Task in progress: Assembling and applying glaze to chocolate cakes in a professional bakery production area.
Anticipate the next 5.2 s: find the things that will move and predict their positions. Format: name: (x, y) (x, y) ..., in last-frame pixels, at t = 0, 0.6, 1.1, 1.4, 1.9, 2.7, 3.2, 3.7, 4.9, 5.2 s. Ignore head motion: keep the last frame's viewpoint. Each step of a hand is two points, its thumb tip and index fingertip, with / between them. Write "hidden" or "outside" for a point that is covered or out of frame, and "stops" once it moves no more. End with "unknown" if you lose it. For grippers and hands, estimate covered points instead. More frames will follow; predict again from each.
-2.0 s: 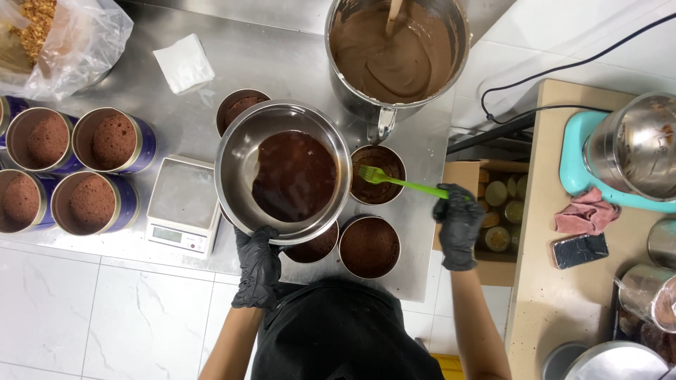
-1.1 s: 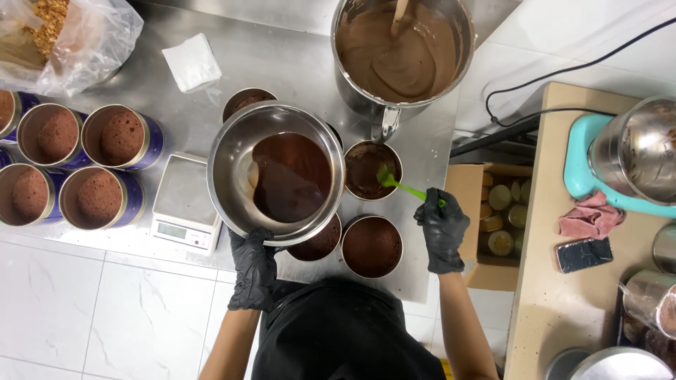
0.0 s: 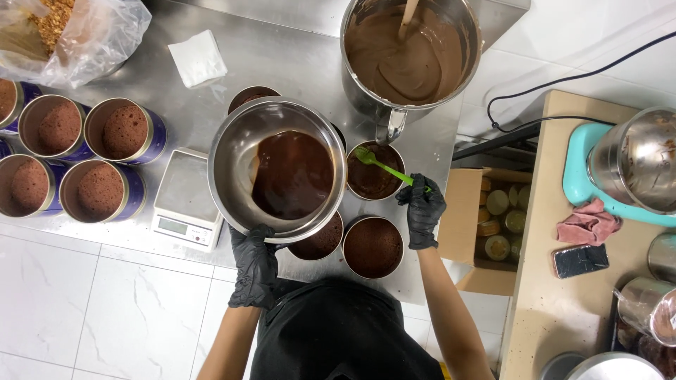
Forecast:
steel bowl of dark syrup: (277, 170) (273, 173) (277, 168) (279, 169) (285, 169) (278, 167) (289, 171) (290, 169) (272, 171) (267, 171)
green silicone pastry brush: (392, 171) (411, 172) (405, 187) (410, 175) (412, 171) (405, 164) (373, 176) (443, 160) (392, 177) (392, 166)
left hand: (269, 231)/(248, 206) (263, 232)/(244, 209) (266, 231)/(246, 207) (266, 230)/(246, 205) (271, 228)/(245, 204) (266, 232)/(245, 211) (274, 233)/(254, 208) (275, 229)/(251, 204) (263, 234)/(248, 215) (254, 234)/(242, 218)
right hand: (418, 179)/(412, 179) (426, 180)/(424, 175) (422, 189)/(421, 186) (452, 186)/(444, 181) (464, 165)/(452, 166) (425, 158)/(423, 153) (415, 170)/(407, 166) (481, 152)/(478, 151) (413, 167)/(411, 167) (424, 164)/(416, 163)

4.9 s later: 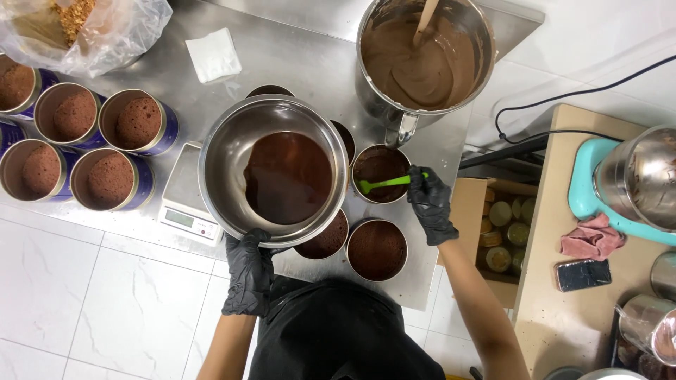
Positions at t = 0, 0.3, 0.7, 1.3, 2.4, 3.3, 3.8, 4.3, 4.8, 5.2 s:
steel bowl of dark syrup: (274, 171) (269, 170) (274, 173) (279, 174) (256, 188) (312, 209) (305, 209) (293, 207) (292, 206) (303, 210)
green silicone pastry brush: (393, 182) (393, 170) (375, 190) (406, 195) (406, 194) (388, 241) (408, 270) (411, 261) (415, 260) (390, 255)
left hand: (263, 233)/(249, 214) (254, 233)/(243, 216) (261, 235)/(246, 214) (268, 235)/(254, 214) (244, 251)/(227, 227) (284, 266)/(264, 238) (282, 273)/(266, 243) (272, 273)/(253, 247) (271, 274)/(253, 245) (280, 273)/(261, 243)
right hand: (414, 172)/(412, 172) (425, 169)/(417, 168) (425, 194)/(414, 189) (445, 200)/(432, 199) (428, 194)/(426, 190) (423, 246)/(412, 241) (448, 279)/(437, 274) (433, 271)/(433, 266) (424, 264)/(421, 257) (424, 259)/(404, 251)

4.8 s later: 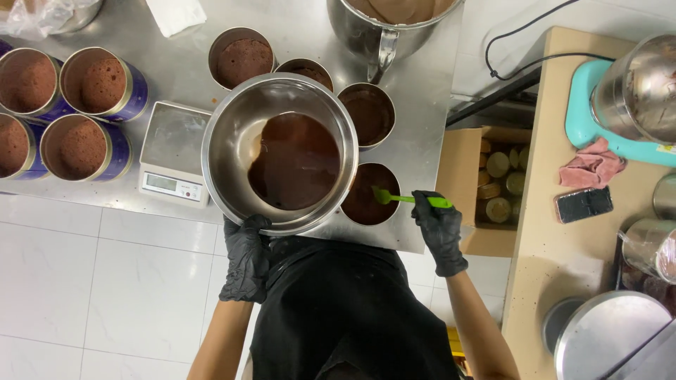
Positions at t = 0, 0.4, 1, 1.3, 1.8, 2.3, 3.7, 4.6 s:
steel bowl of dark syrup: (280, 154) (292, 157) (276, 153) (269, 153) (269, 155) (291, 156) (265, 155) (275, 158)
green silicone pastry brush: (411, 199) (383, 191) (401, 200) (405, 202) (404, 190) (372, 187) (401, 191) (353, 194)
left hand: (265, 223)/(244, 198) (273, 222)/(252, 194) (263, 222)/(242, 197) (257, 223)/(235, 198) (257, 224)/(236, 199) (271, 220)/(252, 195) (255, 223)/(233, 200) (249, 217)/(232, 189)
right hand: (420, 202)/(417, 196) (418, 190)/(397, 186) (433, 202)/(414, 199) (421, 205)/(411, 198) (427, 194)/(415, 188) (399, 189)/(386, 184) (417, 196)/(410, 187) (378, 203)/(368, 194)

